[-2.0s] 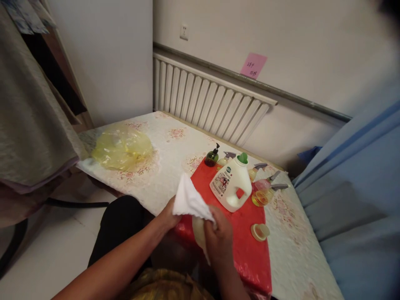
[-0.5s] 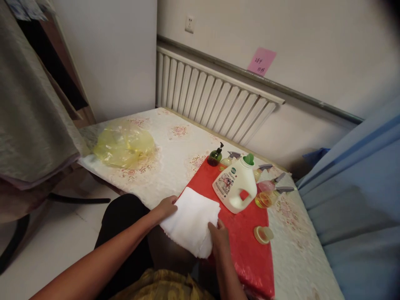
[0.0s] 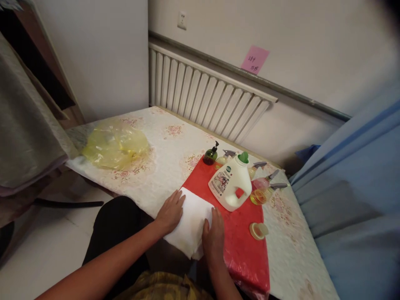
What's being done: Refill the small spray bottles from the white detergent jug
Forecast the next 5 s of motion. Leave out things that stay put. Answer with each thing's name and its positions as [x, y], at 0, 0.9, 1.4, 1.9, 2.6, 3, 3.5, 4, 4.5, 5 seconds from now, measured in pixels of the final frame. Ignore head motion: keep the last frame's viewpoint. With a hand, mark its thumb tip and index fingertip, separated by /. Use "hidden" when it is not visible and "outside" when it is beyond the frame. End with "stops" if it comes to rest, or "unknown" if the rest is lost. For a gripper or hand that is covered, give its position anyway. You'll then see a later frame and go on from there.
white cloth: [190, 223] [179, 220] stops
small dark green bottle: [210, 157] [210, 157] [213, 154] [210, 155] [209, 157] [205, 167] [203, 180] stops
black pump head with tube: [215, 147] [215, 147] [215, 145] [212, 145] [211, 147] [208, 154] [207, 168] stops
left hand: [178, 208]/[185, 197] [199, 183]/[198, 174] [215, 154]/[212, 148] [211, 151]/[210, 149] [210, 153]/[208, 150] [206, 161]/[205, 158] [205, 175]/[204, 172] [185, 186]/[186, 183] [166, 209]/[168, 205] [164, 211]/[166, 206]
right hand: [208, 220]/[212, 208] [193, 210]/[192, 201] [188, 210]/[191, 200] [190, 209]/[192, 199] [193, 209]/[192, 199] [193, 210]/[193, 200] [194, 210]/[193, 199] [194, 210]/[193, 200] [190, 211]/[192, 201] [187, 215]/[189, 204]

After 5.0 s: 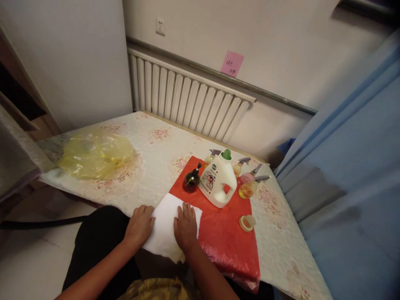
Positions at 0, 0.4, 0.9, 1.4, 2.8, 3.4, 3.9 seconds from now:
left hand: [153, 216]/[155, 211] [175, 217]/[180, 205] [180, 205]/[180, 192] [195, 186]/[190, 170] [184, 195]/[184, 177] stops

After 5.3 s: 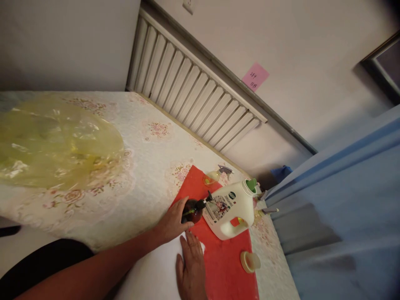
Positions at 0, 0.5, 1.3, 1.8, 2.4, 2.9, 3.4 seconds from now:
right hand: [182, 255]/[181, 237] [182, 255]/[181, 237] [181, 255]/[181, 237] [181, 255]/[181, 237] [181, 255]/[181, 237] [192, 249]/[194, 235] [201, 208]/[205, 203]

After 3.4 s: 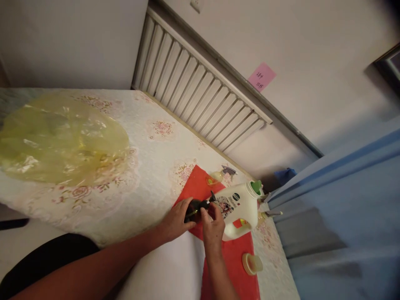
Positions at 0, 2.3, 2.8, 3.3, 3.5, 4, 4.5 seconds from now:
black pump head with tube: [209, 201] [236, 255] [233, 257] [230, 258] stops
right hand: [205, 208]/[208, 204] [237, 252]/[236, 248] unknown

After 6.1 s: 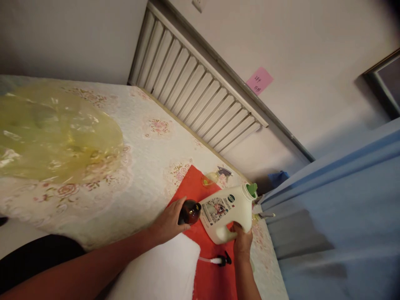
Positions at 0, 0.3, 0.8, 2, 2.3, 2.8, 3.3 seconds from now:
white detergent jug: [228, 213] [228, 213] hidden [249, 241] [254, 261] [255, 271] [255, 267]

